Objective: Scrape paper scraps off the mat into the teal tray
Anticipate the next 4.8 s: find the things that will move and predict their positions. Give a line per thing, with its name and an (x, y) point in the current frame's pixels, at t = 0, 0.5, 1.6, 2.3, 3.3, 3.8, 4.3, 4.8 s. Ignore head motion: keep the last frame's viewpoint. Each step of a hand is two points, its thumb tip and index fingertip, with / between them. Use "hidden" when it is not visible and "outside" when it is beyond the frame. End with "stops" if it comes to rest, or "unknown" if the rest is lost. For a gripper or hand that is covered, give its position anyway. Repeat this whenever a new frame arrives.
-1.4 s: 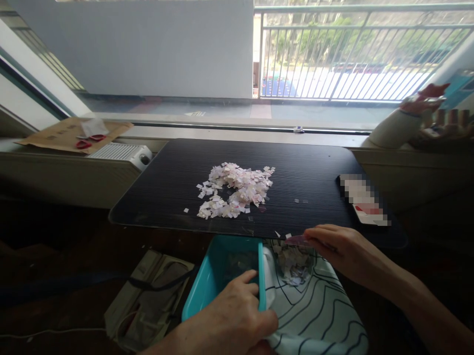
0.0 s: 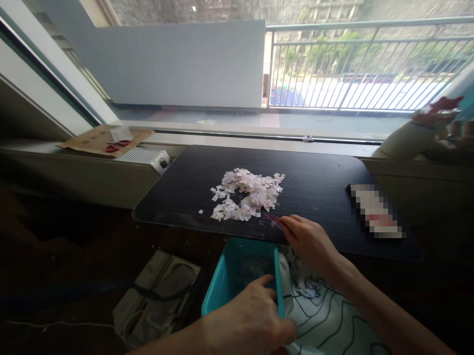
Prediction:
teal plastic tray: (243, 279) (245, 277) (243, 277) (246, 278) (246, 277) (247, 278) (246, 278) (225, 279)
bin lined with striped cloth: (326, 303) (324, 297) (323, 300) (325, 297) (324, 296) (326, 297) (326, 298) (303, 290)
clear pink protractor: (275, 220) (290, 221) (271, 226) (277, 235) (268, 226) (276, 240) (272, 232) (265, 209)
left hand: outside/(275, 346) outside/(275, 341) outside/(276, 344) outside/(277, 339) outside/(278, 338) outside/(279, 340) outside/(279, 340) (263, 345)/(254, 338)
right hand: (287, 225)/(282, 229) (299, 224)/(293, 224) (284, 229)/(277, 231) (287, 234)/(279, 235) (276, 226)/(269, 228) (287, 238)/(279, 242) (281, 235)/(273, 238) (273, 210)/(268, 211)

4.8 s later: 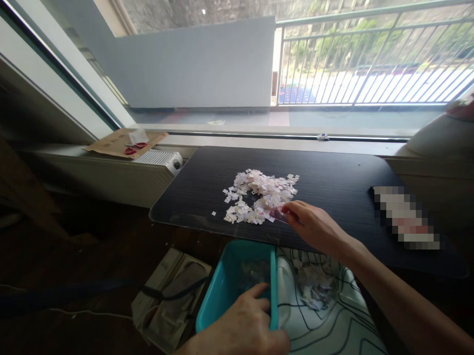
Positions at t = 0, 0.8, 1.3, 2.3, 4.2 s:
teal plastic tray: (239, 283) (236, 283) (237, 283) (237, 284) (214, 301)
bin lined with striped cloth: (323, 301) (319, 302) (321, 304) (323, 310) (297, 293)
clear pink protractor: (280, 212) (283, 216) (290, 219) (294, 225) (324, 207)
left hand: outside/(271, 349) outside/(269, 346) outside/(269, 350) outside/(268, 351) (266, 341)/(259, 337)
right hand: (288, 213)/(283, 214) (291, 214)/(288, 218) (298, 219)/(296, 223) (305, 223)/(297, 223) (327, 212)/(330, 195)

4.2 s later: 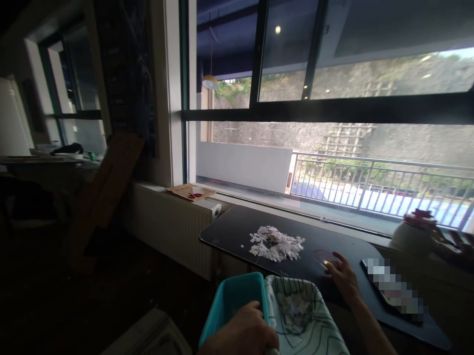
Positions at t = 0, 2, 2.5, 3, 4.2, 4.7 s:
teal plastic tray: (236, 307) hidden (246, 288) hidden (254, 293) (252, 294)
bin lined with striped cloth: (302, 316) hidden (306, 325) hidden (322, 326) (321, 330)
clear pink protractor: (324, 259) (307, 256) (305, 258) (308, 272) (307, 258) (310, 264)
right hand: (326, 261)/(330, 253) (308, 258)/(306, 256) (308, 258)/(306, 257) (310, 268)/(308, 266) (311, 257)/(309, 256) (316, 262)/(313, 260)

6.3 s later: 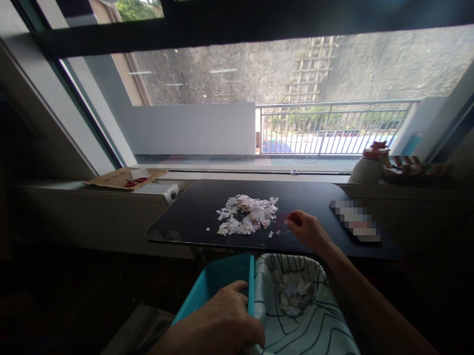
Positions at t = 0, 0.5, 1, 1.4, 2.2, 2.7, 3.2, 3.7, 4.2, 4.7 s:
teal plastic tray: (220, 291) (220, 291) (221, 292) (220, 292) (220, 293) (222, 295) (222, 301) stops
clear pink protractor: (284, 223) (287, 220) (283, 222) (282, 223) (284, 221) (285, 223) (284, 226) (288, 224) (283, 229) (288, 238)
left hand: outside outside outside outside outside outside/(259, 346) (262, 346)/(259, 334) (262, 351)/(262, 337) stops
right hand: (290, 222)/(288, 220) (293, 219)/(291, 218) (287, 220)/(284, 220) (289, 223)/(286, 221) (290, 218)/(288, 217) (291, 222)/(288, 221) (290, 226)/(287, 224) (292, 224)/(290, 222) (289, 226)/(287, 225) (288, 232)/(288, 233)

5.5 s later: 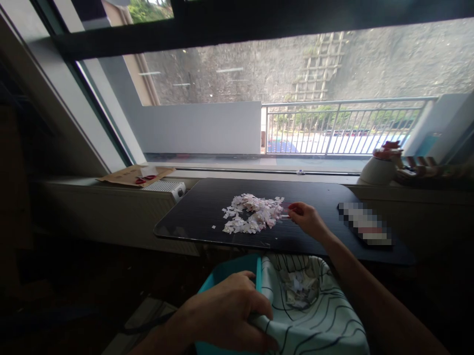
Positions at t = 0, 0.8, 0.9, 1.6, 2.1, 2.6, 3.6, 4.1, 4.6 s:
teal plastic tray: (230, 294) (229, 295) (230, 295) (229, 295) (229, 295) (229, 295) (248, 296) (255, 296) (254, 296)
bin lined with striped cloth: (307, 301) (308, 304) (309, 305) (308, 306) (307, 306) (308, 306) (334, 309) (343, 311) (342, 311)
clear pink protractor: (286, 210) (293, 221) (293, 221) (289, 222) (294, 217) (286, 218) (281, 224) (279, 226) (282, 230)
left hand: outside/(267, 334) outside/(268, 349) outside/(269, 348) outside/(267, 349) outside/(267, 347) outside/(266, 348) outside/(285, 347) stops
right hand: (287, 212)/(286, 211) (296, 219)/(296, 218) (296, 219)/(295, 217) (294, 220)/(291, 218) (297, 218)/(294, 216) (291, 218)/(287, 216) (288, 221)/(284, 219) (287, 226)/(283, 223) (289, 231)/(285, 230)

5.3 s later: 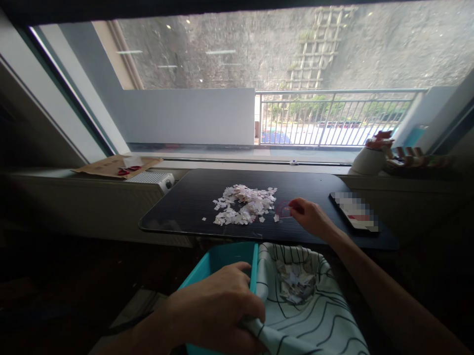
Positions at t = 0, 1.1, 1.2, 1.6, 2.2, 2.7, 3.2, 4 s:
clear pink protractor: (286, 210) (278, 211) (277, 210) (278, 212) (285, 216) (284, 214) (274, 214) (284, 214)
right hand: (291, 209)/(288, 208) (284, 211)/(281, 209) (285, 209)/(281, 207) (285, 212)/(281, 209) (290, 213)/(288, 207) (287, 213)/(284, 205) (280, 214)/(277, 207) (288, 213)/(286, 205)

